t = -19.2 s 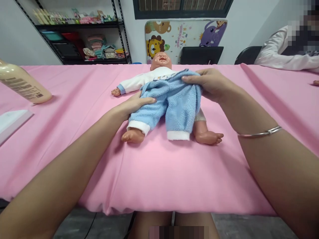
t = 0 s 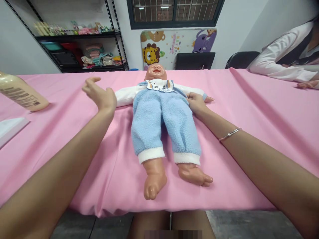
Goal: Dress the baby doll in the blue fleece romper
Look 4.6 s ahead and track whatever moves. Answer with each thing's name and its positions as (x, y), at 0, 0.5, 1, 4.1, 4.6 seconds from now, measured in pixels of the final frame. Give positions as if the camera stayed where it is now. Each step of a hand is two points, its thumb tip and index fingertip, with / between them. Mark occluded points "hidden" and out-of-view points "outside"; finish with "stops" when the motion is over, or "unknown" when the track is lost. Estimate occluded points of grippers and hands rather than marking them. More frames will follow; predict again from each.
blue fleece romper: (162, 114) (169, 119) (171, 119) (163, 120) (161, 117)
right hand: (181, 99)/(185, 100) (187, 92)/(191, 98) (190, 96)/(195, 89) (193, 78)/(190, 79) unknown

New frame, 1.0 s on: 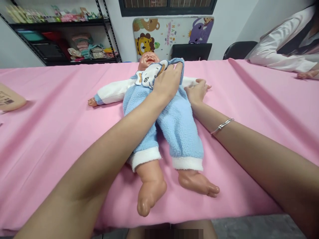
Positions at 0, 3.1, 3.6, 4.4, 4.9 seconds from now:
blue fleece romper: (168, 116) (159, 117) stops
left hand: (175, 79)/(180, 72) (165, 60)/(164, 55) (129, 67)/(130, 87) (152, 92)/(145, 87) (146, 84)/(141, 95)
right hand: (188, 90)/(193, 81) (192, 68)/(188, 70) unknown

